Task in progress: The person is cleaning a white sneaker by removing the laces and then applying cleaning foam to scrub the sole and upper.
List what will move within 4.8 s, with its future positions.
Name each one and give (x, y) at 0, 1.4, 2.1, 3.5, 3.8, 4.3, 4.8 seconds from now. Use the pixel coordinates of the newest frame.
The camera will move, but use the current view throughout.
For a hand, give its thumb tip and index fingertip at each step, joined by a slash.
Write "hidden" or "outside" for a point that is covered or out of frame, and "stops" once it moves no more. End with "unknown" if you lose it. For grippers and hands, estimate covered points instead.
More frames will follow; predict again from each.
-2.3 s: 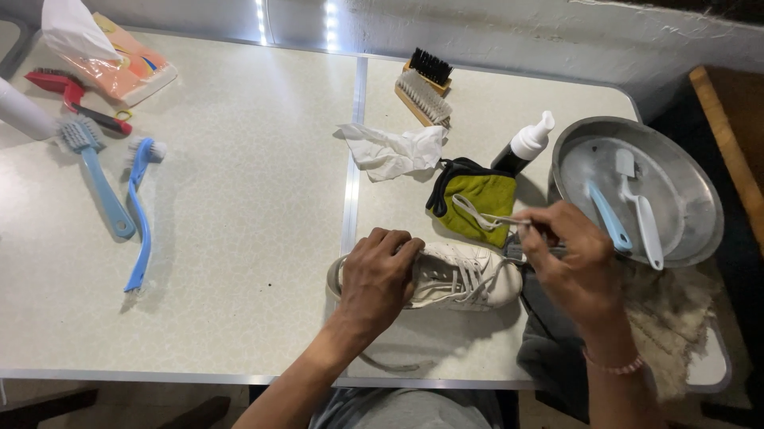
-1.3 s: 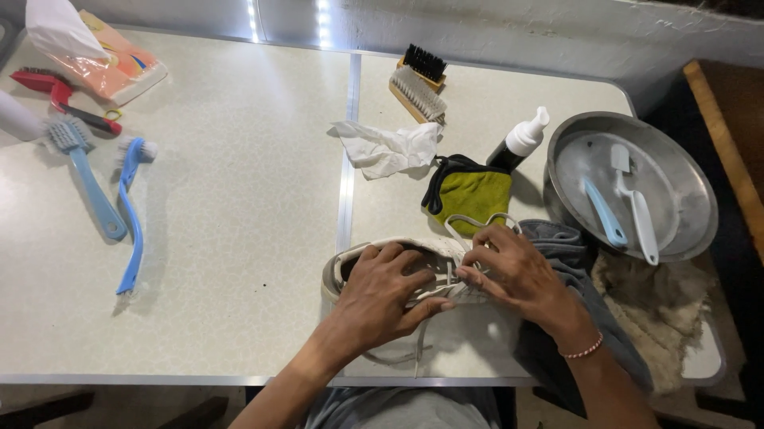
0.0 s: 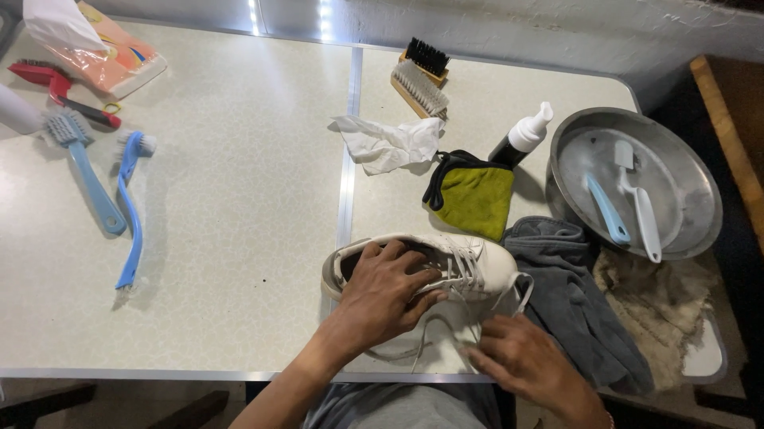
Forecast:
white sneaker: (423, 266) (415, 270) (415, 270) (414, 271) (418, 274) (418, 278) (396, 316)
white shoelace: (466, 284) (455, 298) (457, 278) (449, 286) (450, 292) (464, 268) (439, 315)
left hand: (448, 295)/(440, 279) (436, 300)/(430, 296) (428, 302)/(431, 299) (441, 301)/(429, 299) (439, 304)/(424, 307) (416, 303)/(413, 300) (383, 354)/(395, 355)
right hand: (465, 355)/(482, 363) (464, 288)/(452, 280) (474, 286)/(452, 284) (460, 283)/(435, 269) (452, 281)/(453, 276) (512, 218)/(508, 212) (432, 342)/(418, 334)

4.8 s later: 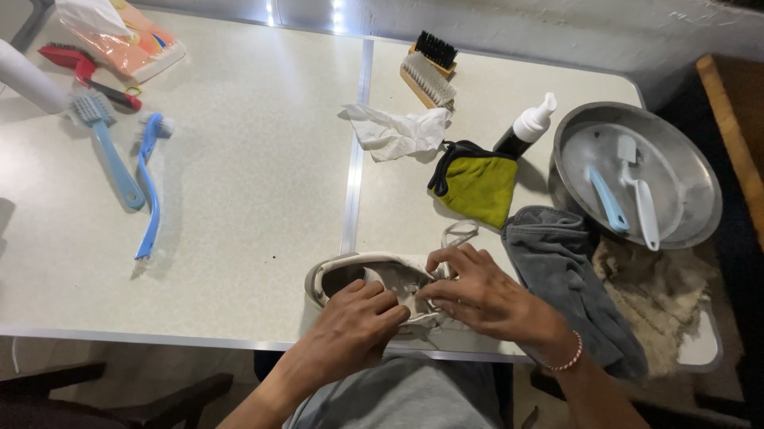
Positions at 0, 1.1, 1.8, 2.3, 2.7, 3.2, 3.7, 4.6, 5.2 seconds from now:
white sneaker: (399, 286) (407, 277) (409, 279) (405, 288) (403, 287) (399, 287) (399, 287) (370, 263) (367, 262)
white shoelace: (439, 284) (442, 292) (447, 284) (453, 285) (455, 278) (436, 300) (441, 282) (435, 245) (412, 248)
left hand: (386, 321)/(396, 321) (415, 300)/(414, 305) (417, 311)/(414, 311) (403, 319)/(405, 321) (402, 320)/(401, 318) (405, 321)/(407, 314) (403, 319)/(404, 316) (370, 302)/(386, 279) (401, 302)/(390, 286)
right hand: (432, 308)/(419, 302) (451, 277)/(439, 277) (455, 302)/(448, 288) (463, 256)/(463, 252) (501, 184)/(508, 182) (436, 314)/(433, 301) (444, 255)/(454, 250) (525, 247)/(523, 251) (413, 252)/(425, 252)

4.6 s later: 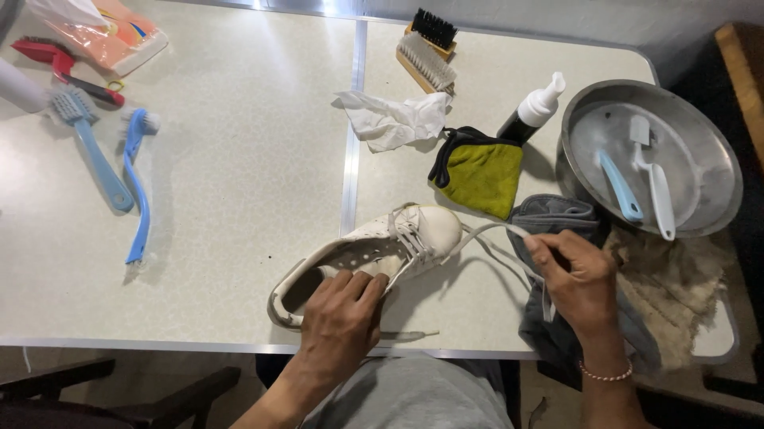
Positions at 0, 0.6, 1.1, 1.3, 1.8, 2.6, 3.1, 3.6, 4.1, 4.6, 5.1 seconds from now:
white sneaker: (368, 262) (363, 264) (373, 272) (377, 275) (374, 266) (389, 250) (387, 274) (382, 269) (387, 268) stops
white shoelace: (436, 241) (411, 246) (404, 255) (401, 263) (358, 261) (418, 238) (409, 276) (441, 255) (438, 262) (444, 258) (449, 249)
left hand: (368, 303)/(384, 280) (400, 305)/(388, 288) (393, 252)/(403, 236) (389, 244)/(387, 238) (257, 322)/(244, 277) (355, 247)/(368, 243) (368, 253)/(371, 223) (338, 306)/(312, 251) (343, 301)/(321, 250) stops
right hand: (531, 241)/(529, 245) (412, 251)/(425, 250) (407, 250)/(422, 255) (411, 246)/(426, 256) (415, 251)/(425, 257) (445, 234)/(445, 236) (426, 252)/(419, 248) (484, 214)/(483, 222) (438, 243)/(433, 238) (468, 236)/(461, 191) (564, 180)/(557, 183)

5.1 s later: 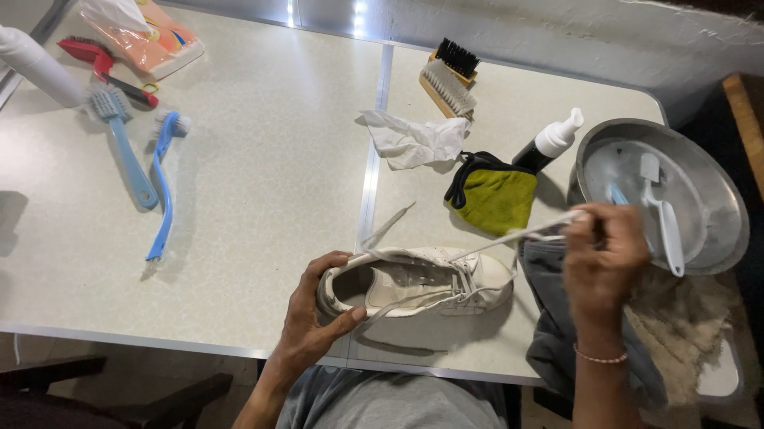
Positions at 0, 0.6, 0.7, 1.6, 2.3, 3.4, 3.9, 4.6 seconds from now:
white shoelace: (468, 269) (467, 283) (462, 286) (496, 286) (467, 290) (464, 303) stops
left hand: (363, 311)/(347, 260) (366, 310)/(352, 261) (364, 310)/(351, 261) (367, 308)/(351, 257) (417, 313)/(447, 299) (439, 315)/(452, 316) (432, 311)/(453, 310) (432, 313)/(455, 308)
right hand: (586, 212)/(579, 214) (474, 273)/(476, 231) (456, 269)/(451, 264) (590, 254)/(581, 257) (459, 292)/(475, 284) (467, 291)/(463, 278) (475, 305)/(453, 297) (485, 310)/(462, 306)

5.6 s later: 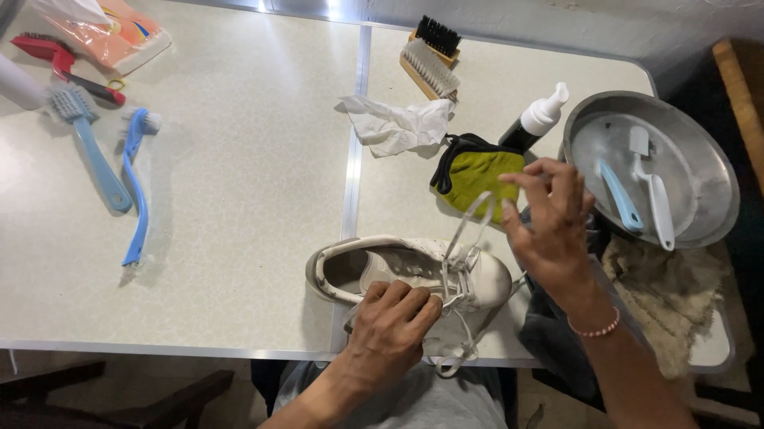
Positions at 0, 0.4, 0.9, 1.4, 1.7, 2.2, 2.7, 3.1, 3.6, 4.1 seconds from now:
white sneaker: (409, 273) (407, 272) (409, 272) (406, 271) (411, 271) (405, 272) (410, 274) (407, 273) (412, 272) (350, 272)
white shoelace: (456, 268) (452, 288) (491, 244) (452, 270) (454, 268) (453, 272) (482, 236) (414, 196) (467, 273) (369, 289)
left hand: (411, 303)/(433, 305) (415, 301)/(435, 302) (410, 303)/(432, 308) (409, 303)/(431, 303) (419, 304)/(438, 304) (418, 304)/(435, 309) (415, 312)/(434, 309) (413, 309)/(434, 301) (455, 306)/(446, 287) (442, 302)/(455, 281)
right hand: (509, 204)/(508, 174) (457, 288)/(454, 282) (628, 114)/(617, 116) (461, 300)/(425, 282) (462, 292)/(439, 286) (451, 283)/(464, 279) (555, 137)/(561, 136) (412, 257)/(400, 223) (494, 276)/(481, 267) (375, 306)/(354, 237)

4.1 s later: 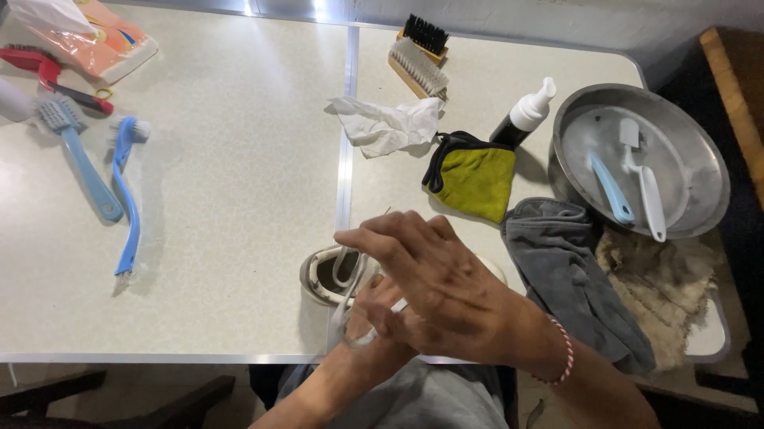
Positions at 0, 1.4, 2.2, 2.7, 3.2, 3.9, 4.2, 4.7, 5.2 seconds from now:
white sneaker: (340, 274) (386, 270) (390, 271) (398, 269) (398, 267) (396, 267) (397, 268) (397, 281) (394, 278)
white shoelace: (356, 292) (439, 261) (445, 268) (447, 262) (464, 230) (467, 227) (455, 238) (453, 267) (475, 246)
left hand: (433, 301)/(445, 279) (432, 296)/(425, 287) (376, 247)/(382, 247) (371, 249)/(386, 245) (372, 251)/(386, 239) (372, 250)/(384, 239) (367, 251)/(383, 241) (360, 271)/(384, 260) (351, 283)/(376, 252)
right hand: (362, 308)/(340, 240) (465, 222)/(462, 214) (442, 245)/(446, 244) (446, 238)/(427, 226) (555, 168)/(560, 163) (601, 143)/(593, 155) (496, 213)/(500, 157) (445, 253)/(453, 254) (590, 180)/(591, 172)

